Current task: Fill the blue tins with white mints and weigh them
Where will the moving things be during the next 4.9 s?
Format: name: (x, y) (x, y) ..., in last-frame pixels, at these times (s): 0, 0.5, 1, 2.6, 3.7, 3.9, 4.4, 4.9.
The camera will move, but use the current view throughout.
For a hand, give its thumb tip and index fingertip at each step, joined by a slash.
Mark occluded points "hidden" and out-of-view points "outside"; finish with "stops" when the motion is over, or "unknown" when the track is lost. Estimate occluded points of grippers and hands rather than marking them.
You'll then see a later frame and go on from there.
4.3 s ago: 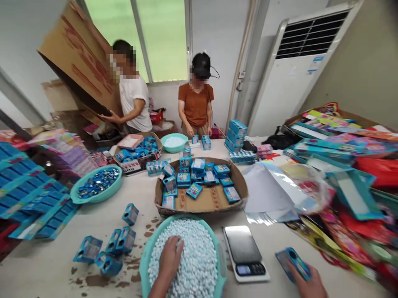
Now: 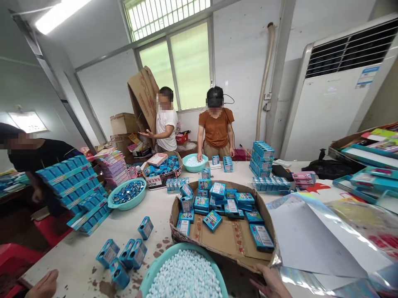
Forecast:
blue mint tin: outside outside outside (192, 292) (190, 278) (188, 280) (191, 276) (190, 277)
cardboard tray of blue tins: (224, 220) (223, 218) (217, 213) stops
right hand: (253, 264)/(254, 260) (253, 263)/(256, 261) (270, 253)/(273, 255) outside/(195, 286) (185, 292)/(189, 272) (183, 291)/(189, 272) (185, 287)/(191, 269) (191, 291)/(197, 274)

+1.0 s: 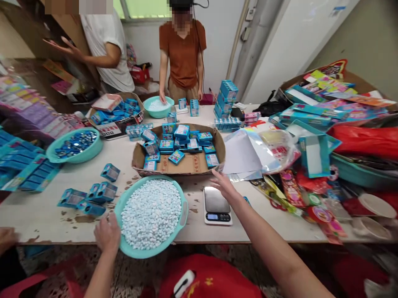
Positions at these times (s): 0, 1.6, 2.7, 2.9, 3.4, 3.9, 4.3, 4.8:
blue mint tin: (247, 201) (153, 204) (149, 197) (148, 199) (148, 196) (148, 197) (171, 192) (157, 197)
left hand: (113, 212)/(108, 212) (130, 186)/(134, 191) (130, 176)/(132, 182) (130, 175)/(133, 185) (125, 173)/(132, 177) (125, 173)/(132, 174) (161, 194)/(159, 191) (135, 183)/(137, 190)
right hand: (213, 168)/(214, 169) (151, 209)/(154, 200) (144, 206)/(147, 194) (143, 206)/(147, 194) (142, 203)/(147, 192) (148, 204)/(154, 193) (168, 200)/(175, 190) (155, 202)/(159, 193)

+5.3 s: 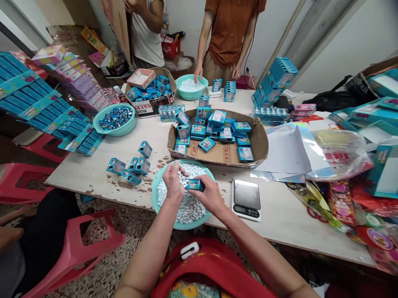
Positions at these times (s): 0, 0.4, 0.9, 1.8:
blue mint tin: (195, 185) (196, 183) (195, 180) (263, 191)
left hand: (177, 162)/(179, 170) (179, 158)/(181, 167) (183, 158)/(183, 165) (201, 185)/(196, 176)
right hand: (190, 191)/(193, 181) (192, 187)/(195, 178) (191, 186)/(195, 177) (263, 192)/(269, 187)

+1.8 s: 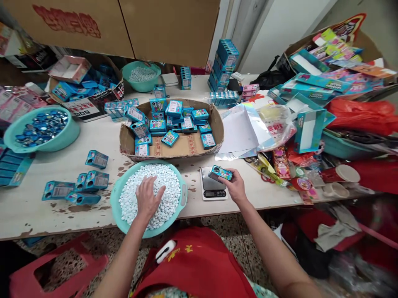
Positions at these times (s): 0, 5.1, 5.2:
left hand: (163, 186)/(157, 177) (112, 120)/(110, 123) (112, 119)/(109, 121)
right hand: (220, 176)/(225, 169) (226, 114)/(227, 118) (226, 114)/(227, 118)

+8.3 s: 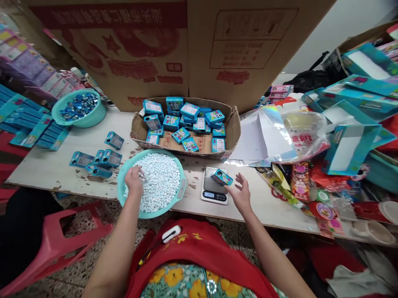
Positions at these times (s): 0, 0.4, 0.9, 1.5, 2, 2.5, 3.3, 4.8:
blue mint tin: (221, 178) (193, 177) (156, 179) (207, 180) (219, 178) (219, 178) (207, 174) (73, 137)
left hand: (139, 166)/(142, 169) (132, 160)/(134, 169) (122, 155)/(128, 164) (147, 166)/(143, 173) (142, 163)/(144, 163) (153, 158)/(154, 162) (157, 149)/(159, 158) (72, 138)/(57, 135)
right hand: (227, 185)/(238, 174) (186, 182)/(192, 173) (145, 185)/(147, 174) (197, 183)/(207, 177) (229, 186)/(238, 180) (236, 199)/(238, 197) (202, 176)/(207, 170) (177, 132)/(183, 133)

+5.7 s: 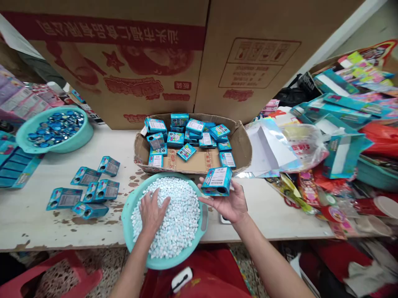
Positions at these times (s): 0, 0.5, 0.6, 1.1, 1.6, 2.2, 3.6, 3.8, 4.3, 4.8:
blue mint tin: (217, 181) (276, 222) (277, 223) (200, 210) (182, 217) (183, 205) (197, 207) (187, 209) (177, 210) (181, 208)
left hand: (168, 198)/(160, 189) (171, 196)/(170, 193) (171, 196)/(169, 194) (159, 196)/(161, 201) (158, 193)/(162, 200) (165, 188)/(168, 196) (174, 196)/(171, 201) (159, 191)/(160, 198) (151, 192)/(151, 195) (158, 190)/(159, 196)
right hand: (230, 179)/(209, 178) (276, 233)/(283, 230) (282, 231)/(291, 228) (198, 223)/(204, 206) (174, 233)/(179, 214) (178, 220)/(183, 206) (194, 217)/(201, 203) (184, 219)/(190, 206) (168, 225)/(174, 210) (173, 223)/(180, 209)

